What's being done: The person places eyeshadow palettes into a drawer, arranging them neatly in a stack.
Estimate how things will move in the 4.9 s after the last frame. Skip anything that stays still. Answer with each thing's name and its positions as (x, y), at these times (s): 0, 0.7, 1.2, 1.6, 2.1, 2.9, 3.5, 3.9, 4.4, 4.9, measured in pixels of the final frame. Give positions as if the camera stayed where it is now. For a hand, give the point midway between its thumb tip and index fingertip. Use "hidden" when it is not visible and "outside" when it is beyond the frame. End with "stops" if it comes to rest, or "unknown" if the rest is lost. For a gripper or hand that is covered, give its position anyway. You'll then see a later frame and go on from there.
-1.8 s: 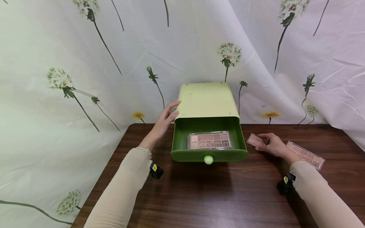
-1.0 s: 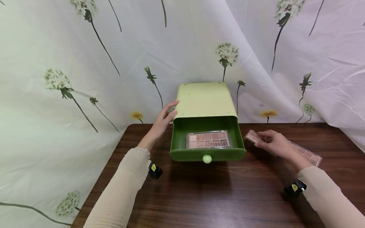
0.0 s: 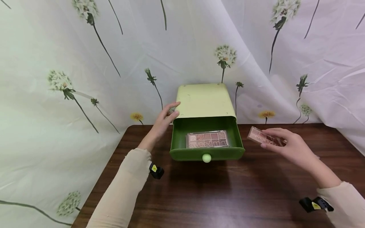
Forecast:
clear-cased eyeshadow palette: (265, 138) (265, 133) (253, 132) (236, 132) (219, 131) (205, 137) stops
right hand: (254, 137) (253, 134) (239, 136) (223, 136) (206, 135) (193, 140) (193, 141) (193, 142) (192, 141) (203, 136)

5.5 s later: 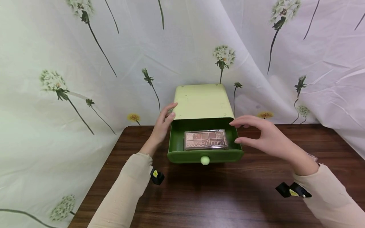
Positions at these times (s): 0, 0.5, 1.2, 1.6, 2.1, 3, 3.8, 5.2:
clear-cased eyeshadow palette: (311, 157) (311, 157) (311, 157) (311, 157) (311, 157) (311, 157) (311, 157) (292, 153)
right hand: (226, 134) (251, 135) (273, 136) (276, 139) (279, 141) (286, 146) (286, 148) (282, 151)

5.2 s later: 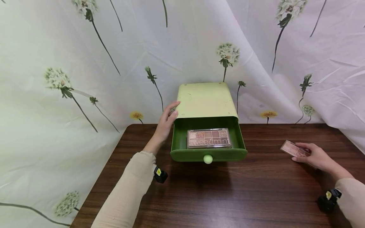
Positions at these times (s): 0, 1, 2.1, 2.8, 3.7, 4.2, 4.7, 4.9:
clear-cased eyeshadow palette: (298, 153) (299, 154) (285, 144) (278, 141) (253, 134) (233, 133) (216, 133) (212, 133)
right hand: (286, 151) (288, 152) (275, 143) (265, 141) (240, 135) (220, 135) (204, 134) (200, 136)

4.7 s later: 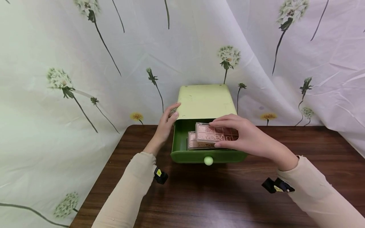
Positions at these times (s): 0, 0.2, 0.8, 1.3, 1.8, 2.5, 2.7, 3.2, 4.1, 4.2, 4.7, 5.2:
clear-cased eyeshadow palette: (217, 134) (213, 134) (208, 139) (209, 139) (211, 139) (211, 139) (211, 139) (211, 139) (210, 136) (211, 135) (210, 130) (209, 126)
green drawer with round knob: (209, 144) (209, 144) (209, 144) (209, 144) (209, 144) (209, 144) (209, 144) (209, 145) (209, 143) (209, 142) (208, 139) (208, 135)
right hand: (205, 136) (201, 138) (197, 141) (197, 141) (205, 139) (205, 171) (203, 172) (201, 164) (201, 161) (202, 160) (200, 153) (199, 148)

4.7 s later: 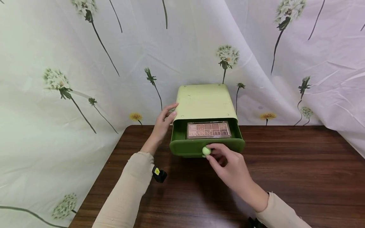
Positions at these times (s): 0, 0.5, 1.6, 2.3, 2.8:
clear-cased eyeshadow palette: (209, 130) (208, 126) (207, 121) hidden hidden
green drawer with round knob: (207, 139) (206, 136) (205, 130) (205, 127) (205, 126)
right hand: (199, 153) (198, 148) (196, 137) (196, 132) (196, 131)

